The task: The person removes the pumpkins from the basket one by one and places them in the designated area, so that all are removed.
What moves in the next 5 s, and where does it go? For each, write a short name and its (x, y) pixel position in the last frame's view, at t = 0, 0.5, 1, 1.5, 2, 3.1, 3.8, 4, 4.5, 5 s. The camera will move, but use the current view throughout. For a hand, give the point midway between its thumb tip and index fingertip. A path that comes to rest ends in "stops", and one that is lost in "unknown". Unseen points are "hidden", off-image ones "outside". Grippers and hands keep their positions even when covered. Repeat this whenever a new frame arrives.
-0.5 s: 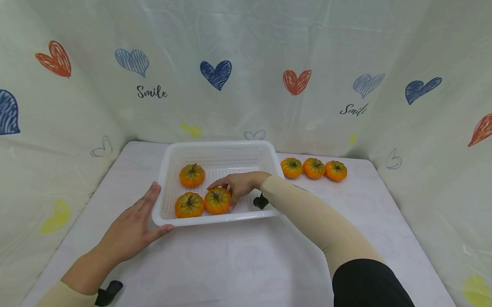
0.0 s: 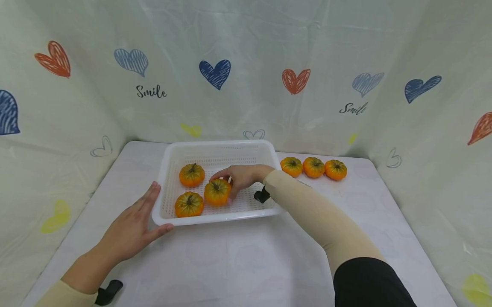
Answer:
small orange pumpkin: (218, 192) (242, 159) (298, 159) (308, 183) (303, 193) stops
right hand: (215, 193) (241, 159) (297, 160) (307, 183) (301, 193) (299, 192) (301, 192) (305, 192) (322, 170) (273, 155)

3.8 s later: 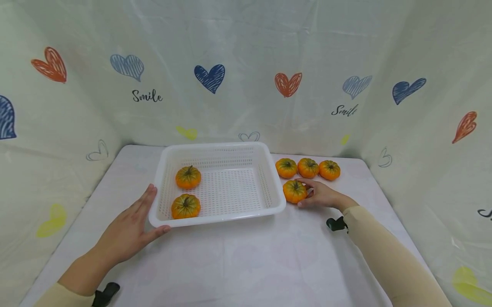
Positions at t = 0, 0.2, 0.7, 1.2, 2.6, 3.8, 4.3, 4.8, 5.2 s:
right hand: (296, 193) (300, 193) (315, 170) (267, 156) (192, 199) (183, 210) (184, 211) (184, 210) (186, 205)

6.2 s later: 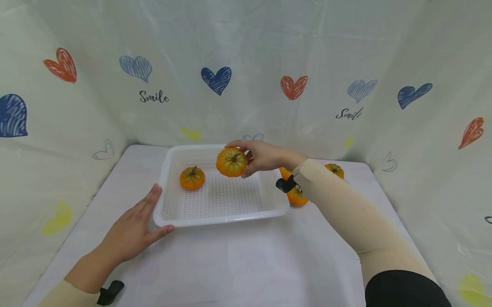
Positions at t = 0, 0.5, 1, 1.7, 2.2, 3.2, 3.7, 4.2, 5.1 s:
small orange pumpkin: (231, 162) (261, 156) (291, 157) (320, 175) (324, 182) (321, 191) stops
right hand: (231, 163) (260, 158) (290, 159) (320, 177) (325, 183) (322, 192) stops

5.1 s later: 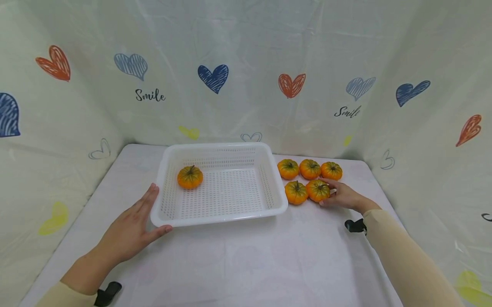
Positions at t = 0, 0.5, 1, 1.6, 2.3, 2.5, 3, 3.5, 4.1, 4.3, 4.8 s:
right hand: (319, 192) (319, 192) (322, 192) (334, 181) (308, 150) (287, 148) (239, 153) (215, 161) (200, 170) (199, 171) (196, 173)

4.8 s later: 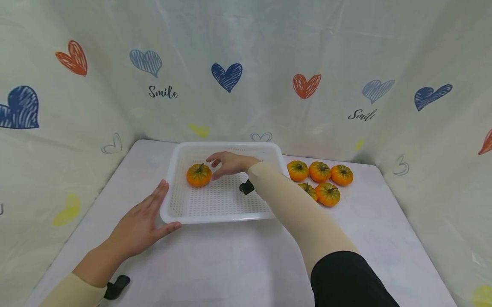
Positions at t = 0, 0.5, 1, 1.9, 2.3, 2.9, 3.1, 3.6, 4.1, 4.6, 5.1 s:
small orange pumpkin: (199, 175) (198, 175) (198, 181) (198, 183) (204, 170) (237, 155) (255, 155) (308, 161) (338, 176) (352, 184) (357, 189)
right hand: (205, 171) (200, 175) (196, 181) (193, 183) (200, 170) (234, 154) (253, 154) (307, 161) (338, 175) (352, 185) (358, 190)

